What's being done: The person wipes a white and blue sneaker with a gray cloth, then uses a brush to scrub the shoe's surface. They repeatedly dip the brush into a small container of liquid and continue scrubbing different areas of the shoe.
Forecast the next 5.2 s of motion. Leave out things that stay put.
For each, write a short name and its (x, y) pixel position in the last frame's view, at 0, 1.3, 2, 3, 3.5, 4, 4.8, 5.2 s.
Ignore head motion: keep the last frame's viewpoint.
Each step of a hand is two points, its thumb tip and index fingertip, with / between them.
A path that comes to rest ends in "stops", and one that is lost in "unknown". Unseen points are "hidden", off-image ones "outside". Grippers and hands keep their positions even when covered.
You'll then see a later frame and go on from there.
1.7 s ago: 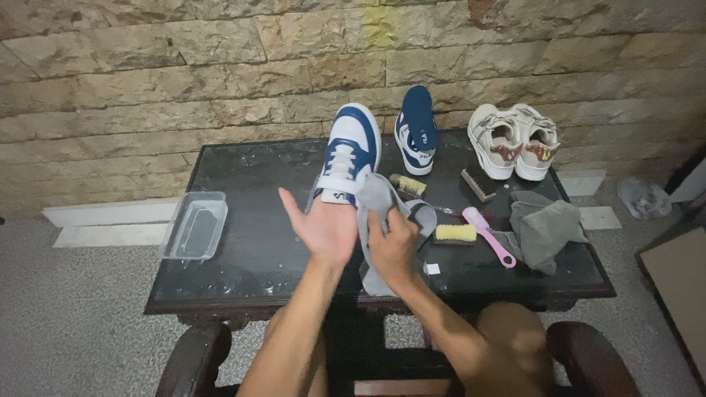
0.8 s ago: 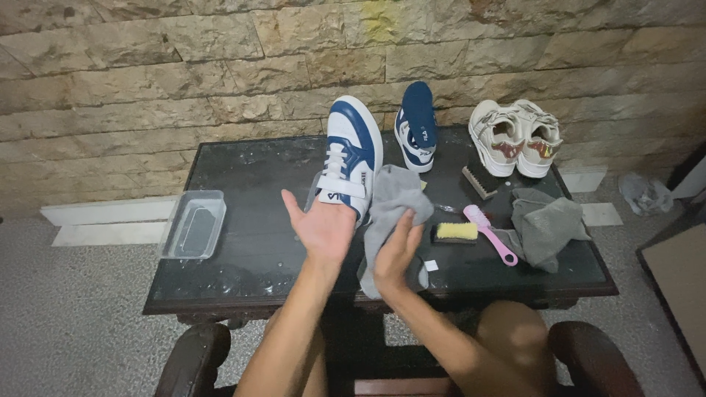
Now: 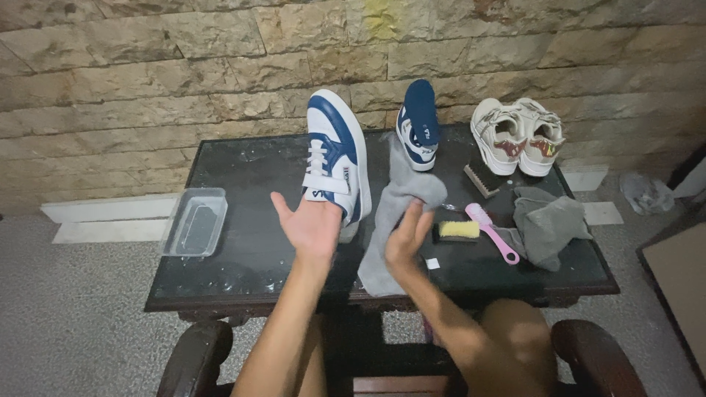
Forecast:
white and blue sneaker: (334, 158) (351, 157) (368, 158) (367, 159) (370, 155) (376, 172) (365, 181) (356, 178)
light gray cloth: (393, 215) (399, 226) (392, 226) (396, 225) (387, 226) (407, 216) (403, 218) (393, 216)
left hand: (272, 191)/(316, 156) (286, 190)/(335, 154) (284, 181)/(352, 156) (279, 178)/(351, 153) (281, 177)/(359, 150) (336, 198)/(375, 172) (375, 225)/(388, 198) (422, 217)/(400, 194)
right hand: (420, 206)/(414, 192) (438, 195)/(426, 191) (415, 187)/(407, 198) (414, 191)/(410, 175) (396, 196)/(401, 158) (435, 178)/(449, 135) (427, 176)/(431, 148) (418, 213)/(416, 192)

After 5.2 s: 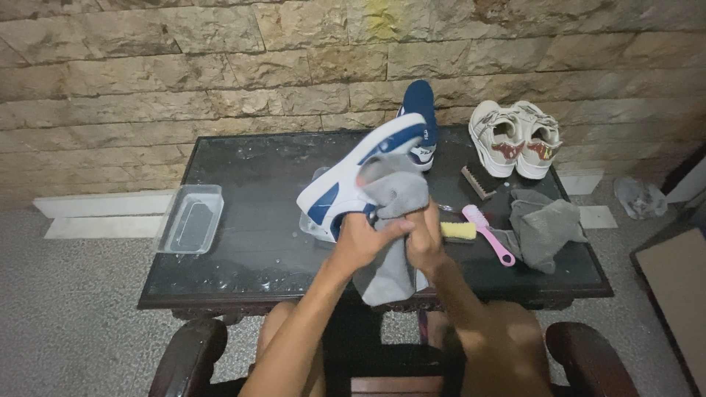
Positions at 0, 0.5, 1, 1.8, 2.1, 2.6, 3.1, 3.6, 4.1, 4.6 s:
white and blue sneaker: (355, 176) (356, 170) (349, 170) (358, 184) (369, 188) (390, 176) (355, 152) (343, 151) (348, 155) (338, 155)
light gray cloth: (392, 215) (399, 227) (380, 211) (391, 201) (402, 202) (400, 237) (384, 240) (385, 251) (388, 263) (388, 263)
left hand: (422, 216)/(399, 194) (392, 196)/(390, 180) (349, 205)/(380, 212) (383, 211)/(385, 206) (384, 214)/(392, 227) (345, 210)/(382, 173) (276, 185)/(336, 151) (269, 178)/(324, 153) (274, 179)/(330, 155) (265, 180)/(319, 157)
right hand: (416, 212)/(415, 191) (444, 185)/(429, 174) (383, 211)/(377, 199) (385, 206)/(384, 180) (400, 193)/(401, 172) (422, 199)/(438, 173) (416, 193)/(406, 193) (386, 205)/(393, 187) (424, 186)/(432, 174) (411, 189)/(428, 168)

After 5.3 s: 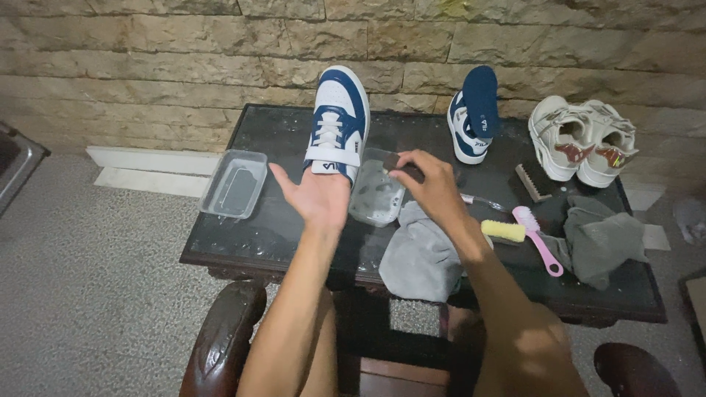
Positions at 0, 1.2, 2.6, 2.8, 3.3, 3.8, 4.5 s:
white and blue sneaker: (338, 124) (342, 127) (380, 133) (387, 135) (420, 148) (431, 150) (426, 154)
dark wooden brush with pale yellow bristles: (404, 173) (386, 179) (426, 218) (451, 177) (465, 150) (471, 156) (471, 146)
left hand: (271, 155)/(319, 131) (274, 155)/(323, 132) (312, 154)/(362, 134) (318, 150)/(369, 135) (362, 149)/(407, 141) (375, 152)/(421, 142) (373, 156)/(422, 141)
right hand: (395, 173)/(397, 163) (397, 189)/(390, 171) (432, 234)/(434, 217) (451, 190)/(461, 158) (470, 170)/(476, 135) (448, 164)/(468, 138) (451, 155)/(462, 133)

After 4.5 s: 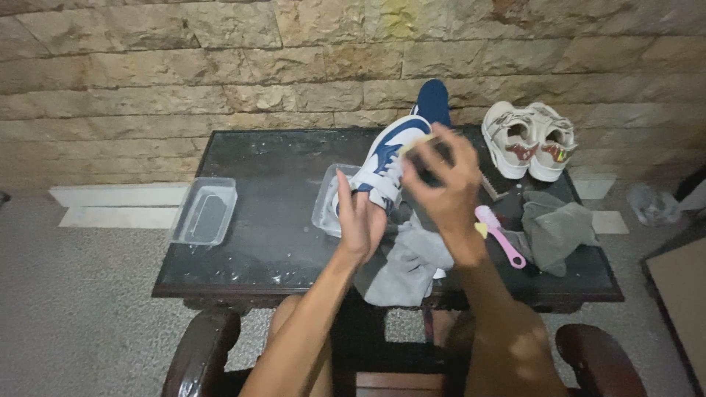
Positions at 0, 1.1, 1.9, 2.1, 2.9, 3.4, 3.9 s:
white and blue sneaker: (386, 163) (378, 158) (376, 156) stops
dark wooden brush with pale yellow bristles: (424, 152) (425, 152) (410, 159) (389, 178) (384, 182) (406, 164) (429, 158)
left hand: (335, 169)/(383, 152) (308, 180)/(372, 144) (301, 173)/(374, 143) (309, 183)/(367, 151) (320, 189)/(370, 195) (319, 184)/(366, 152) (306, 185)/(358, 152)
right hand: (407, 163)/(413, 141) (405, 164)/(407, 145) (387, 172)/(386, 157) (370, 188)/(371, 167) (358, 195)/(364, 172) (392, 161)/(400, 142) (424, 159)/(435, 137)

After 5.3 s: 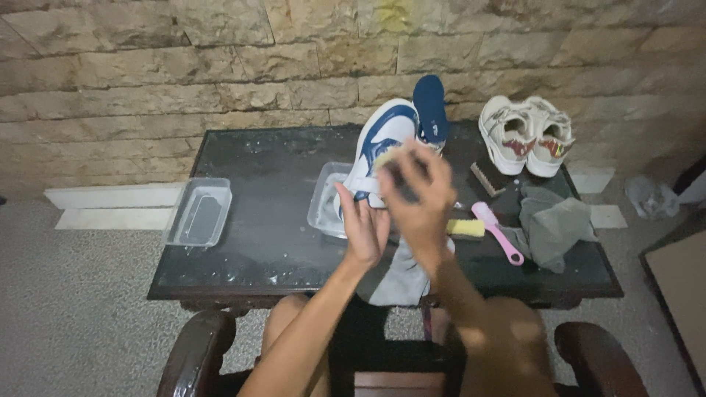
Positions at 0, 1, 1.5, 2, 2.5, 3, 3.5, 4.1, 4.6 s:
white and blue sneaker: (378, 151) (382, 145) (376, 146) (370, 148) (377, 155) (376, 156) (381, 163) (385, 152) (367, 171)
dark wooden brush with pale yellow bristles: (398, 165) (397, 164) (390, 175) (391, 170) (408, 166) (394, 183) (418, 162) (396, 178) (407, 167)
left hand: (328, 185)/(375, 153) (335, 192)/(371, 167) (351, 193)/(340, 168) (311, 185)/(365, 151) (312, 180)/(378, 151) (309, 182)/(375, 156) (333, 181)/(380, 161) (322, 180)/(390, 162) (347, 194)/(397, 170)
right hand: (384, 170)/(395, 149) (378, 165)/(389, 146) (366, 191)/(373, 167) (370, 182)/(375, 161) (381, 187)/(387, 174) (371, 209)/(373, 197) (396, 165)/(402, 151) (373, 193)/(375, 181) (391, 175)/(393, 156)

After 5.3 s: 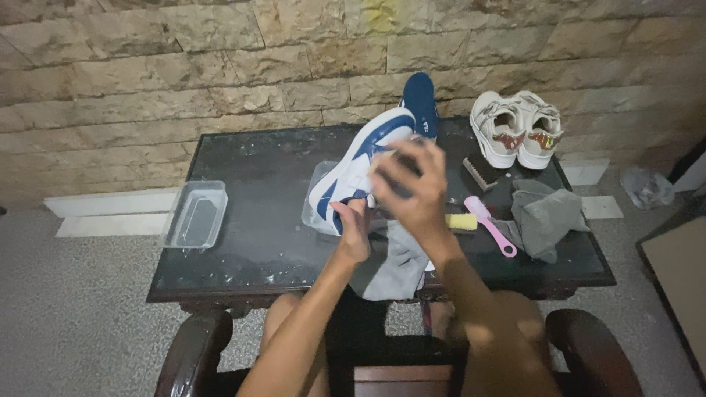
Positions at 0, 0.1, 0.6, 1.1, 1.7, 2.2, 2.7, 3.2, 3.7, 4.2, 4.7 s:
white and blue sneaker: (360, 167) (360, 161) (338, 146) (335, 140) (321, 143) (286, 145) (283, 147) (290, 149) (297, 149) (301, 151) (316, 150)
dark wooden brush with pale yellow bristles: (400, 167) (396, 164) (364, 182) (369, 184) (418, 156) (361, 179) (344, 192) (359, 192) (360, 187) (367, 199) (392, 162)
left hand: (326, 214)/(373, 226) (323, 214)/(367, 229) (267, 184)/(329, 154) (266, 181)/(319, 150) (252, 172)/(306, 144) (218, 178)/(269, 142) (218, 180)/(268, 145) (220, 178)/(276, 146) (232, 176)/(284, 146) (233, 173)/(287, 145) (245, 168)/(302, 145)
right hand: (373, 177)/(375, 163) (373, 175)/(374, 160) (348, 205)/(348, 187) (350, 211)/(347, 198) (445, 131)/(428, 143) (361, 187)/(365, 164) (343, 199)/(336, 185) (372, 199)/(363, 190) (374, 196)/(365, 180) (383, 206)/(371, 197) (404, 174)/(405, 149)

